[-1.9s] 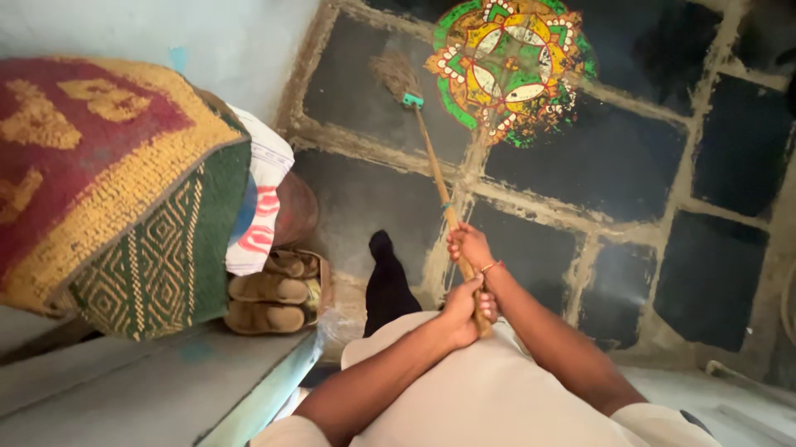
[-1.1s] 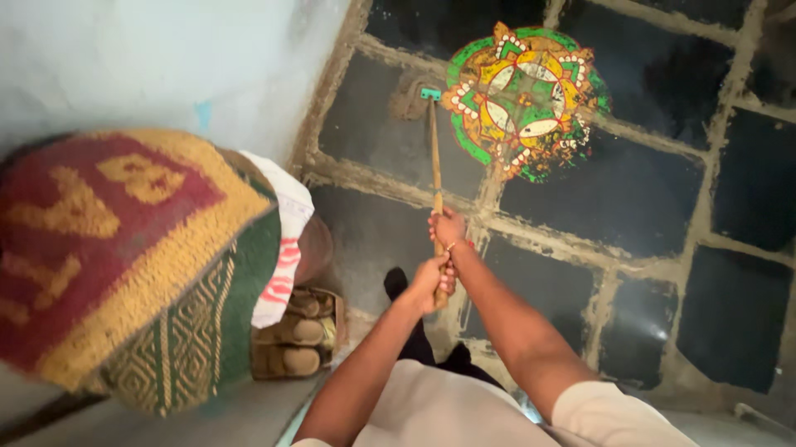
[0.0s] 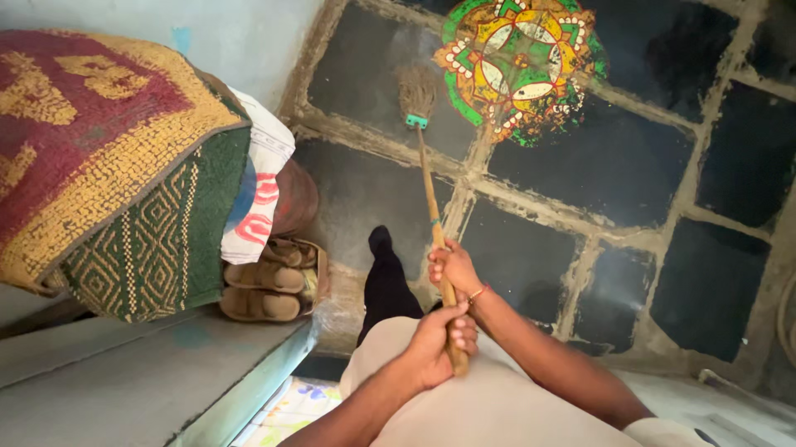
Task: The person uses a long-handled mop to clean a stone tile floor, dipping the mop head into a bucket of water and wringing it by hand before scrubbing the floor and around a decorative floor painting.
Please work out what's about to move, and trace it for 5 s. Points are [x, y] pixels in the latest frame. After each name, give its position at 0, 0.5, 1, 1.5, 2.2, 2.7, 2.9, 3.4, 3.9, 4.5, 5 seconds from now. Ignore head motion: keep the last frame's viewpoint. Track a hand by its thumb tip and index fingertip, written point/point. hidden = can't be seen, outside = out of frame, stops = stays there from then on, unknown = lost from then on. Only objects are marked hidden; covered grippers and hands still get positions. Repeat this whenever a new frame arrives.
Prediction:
wooden-handled string mop: [430, 192] [415, 138] [437, 120] [485, 202] [464, 158] [460, 164] [453, 189] [437, 231] [360, 183] [344, 211] [431, 259]
left hand: [463, 305]/[459, 309] [417, 217]/[423, 229] [422, 195]/[422, 205] [449, 284]/[447, 297] [447, 240]/[449, 255] [448, 232]/[452, 243] [452, 261]/[455, 272] [448, 306]/[447, 320] [345, 262]/[353, 267] [382, 283]/[387, 299] [461, 355]/[460, 372]
right hand: [433, 252]/[437, 244] [415, 187]/[419, 180] [424, 165]/[434, 157] [459, 248]/[468, 238] [449, 210]/[449, 202] [450, 200]/[459, 186] [449, 225]/[454, 208] [434, 260]/[435, 241] [358, 214]/[365, 204] [362, 246]/[370, 231] [438, 296]/[440, 284]

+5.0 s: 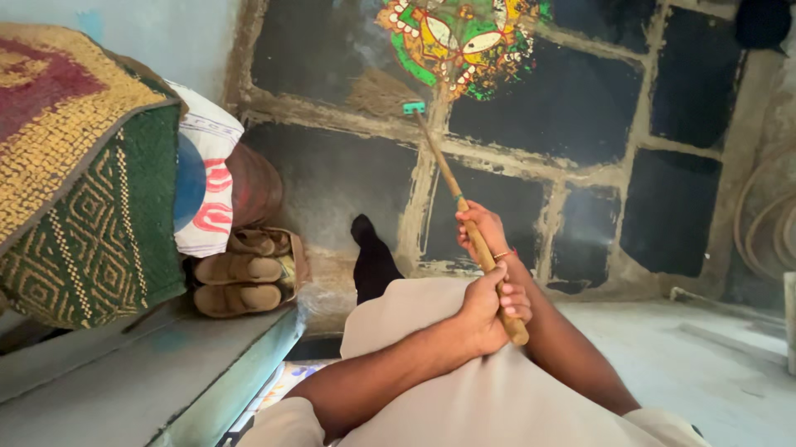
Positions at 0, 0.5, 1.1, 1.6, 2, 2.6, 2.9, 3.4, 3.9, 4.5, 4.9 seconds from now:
wooden-handled string mop: [449, 176] [474, 121] [472, 27] [476, 87] [447, 157] [439, 112] [450, 55] outside [432, 82] [436, 71] outside
left hand: [502, 263]/[505, 279] [478, 211]/[478, 222] [452, 97]/[455, 88] [478, 186]/[493, 171] [496, 274]/[500, 260] [456, 213]/[456, 216] [471, 158]/[465, 158] [476, 81]/[474, 76] [483, 205]/[480, 203] [497, 180]/[492, 180] outside/[451, 4]
right hand: [460, 215]/[458, 203] [462, 168]/[468, 154] [456, 78]/[466, 65] [450, 140]/[465, 131] [425, 197]/[441, 206] [416, 161]/[435, 172] [425, 119]/[438, 130] [454, 50]/[467, 55] [416, 132]/[432, 147] [414, 128]/[434, 140] [389, 20]/[414, 31]

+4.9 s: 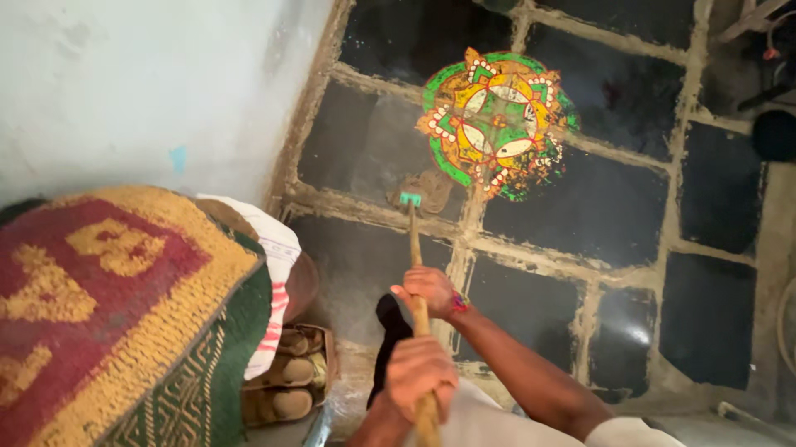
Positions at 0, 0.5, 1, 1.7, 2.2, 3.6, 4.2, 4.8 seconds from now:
wooden-handled string mop: [415, 255] [417, 175] [399, 257] [385, 197] [371, 173] [320, 176] [407, 284] [517, 308]
left hand: [452, 369]/[445, 376] [442, 276]/[441, 270] [454, 394]/[447, 392] [426, 326]/[420, 326] [413, 277]/[409, 275] [373, 265]/[369, 264] [509, 416]/[500, 412] outside
right hand: [393, 290]/[415, 297] [405, 217]/[414, 217] [396, 296]/[408, 300] [383, 247]/[390, 241] [368, 211]/[378, 215] [332, 214]/[333, 206] [417, 328]/[425, 322] [495, 358]/[498, 357]

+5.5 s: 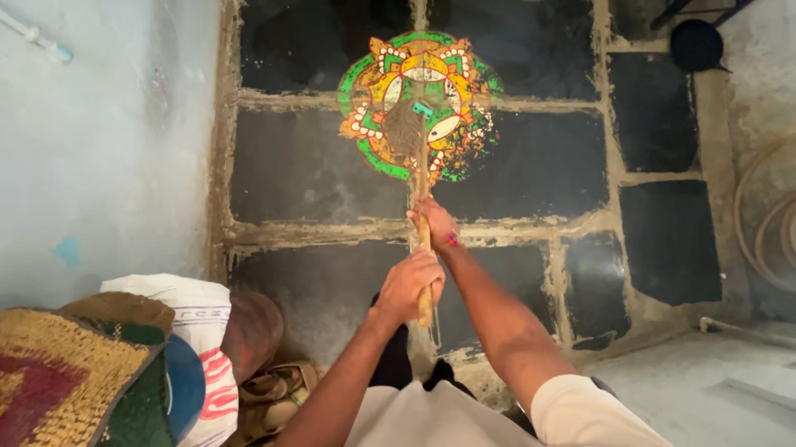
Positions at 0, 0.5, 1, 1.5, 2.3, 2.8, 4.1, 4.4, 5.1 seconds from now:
wooden-handled string mop: [423, 180] [460, 292] [495, 332] [473, 165] [482, 263] [484, 272] [464, 242] [474, 258] [463, 125]
left hand: [441, 282]/[439, 281] [533, 446]/[531, 444] outside [546, 264]/[516, 266] [533, 436]/[490, 409] [540, 430]/[509, 427] [468, 377]/[436, 364] [487, 411]/[455, 397] [455, 196]/[436, 194]
right hand: [410, 215]/[415, 211] [452, 329]/[457, 322] [487, 348]/[484, 339] [475, 210]/[473, 200] [453, 295]/[465, 304] [459, 302]/[466, 311] [427, 271]/[443, 281] [438, 287]/[451, 297] [430, 171]/[438, 174]

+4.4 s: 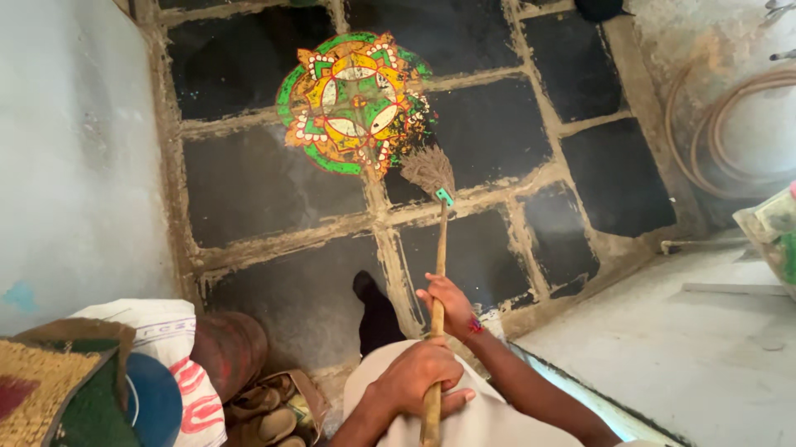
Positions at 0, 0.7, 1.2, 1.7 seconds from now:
wooden-handled string mop: [442, 258] [421, 139] [420, 159] [447, 209]
left hand: [465, 397]/[434, 388] [416, 205]/[398, 205] [405, 252]/[387, 251] [434, 317]/[413, 318]
right hand: [417, 291]/[431, 299] [402, 185]/[410, 187] [395, 210]/[408, 217] [410, 249]/[420, 256]

